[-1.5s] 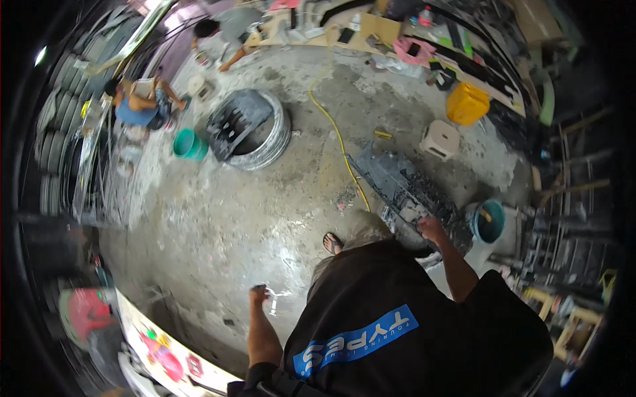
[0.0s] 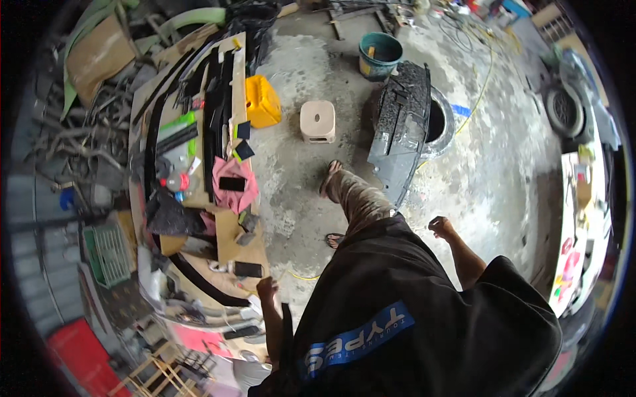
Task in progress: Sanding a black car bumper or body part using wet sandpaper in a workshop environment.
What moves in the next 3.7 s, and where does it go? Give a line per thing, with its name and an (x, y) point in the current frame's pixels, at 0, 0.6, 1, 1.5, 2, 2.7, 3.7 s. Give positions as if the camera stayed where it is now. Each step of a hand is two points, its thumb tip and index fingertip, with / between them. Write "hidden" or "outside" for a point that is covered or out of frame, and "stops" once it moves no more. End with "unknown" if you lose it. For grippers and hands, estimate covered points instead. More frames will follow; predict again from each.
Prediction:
small white-silver block: hidden hidden hidden (395, 107) (407, 115) (419, 124) (394, 127)
left hand: (274, 277)/(271, 275) (270, 144)/(271, 146) (281, 78)/(280, 82) (348, 42)/(340, 38) (375, 64)/(372, 64) (395, 89)/(398, 90) (375, 99)/(378, 98)
right hand: (425, 225)/(428, 224) (417, 143)/(417, 143) (410, 172)/(408, 175) (385, 116)/(384, 120) (389, 114)/(393, 118) (409, 131)/(414, 134) (398, 131)/(403, 137)

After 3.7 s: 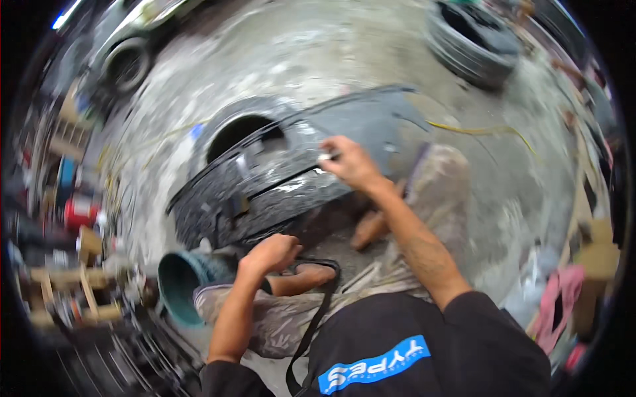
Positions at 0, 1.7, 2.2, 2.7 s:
small white-silver block: (324, 158) (332, 146) stops
left hand: (300, 250)/(295, 248) (98, 301)/(99, 268) unknown
right hand: (321, 163)/(322, 148) (338, 232)/(332, 214) (458, 177)/(463, 156) (483, 172)/(490, 144)

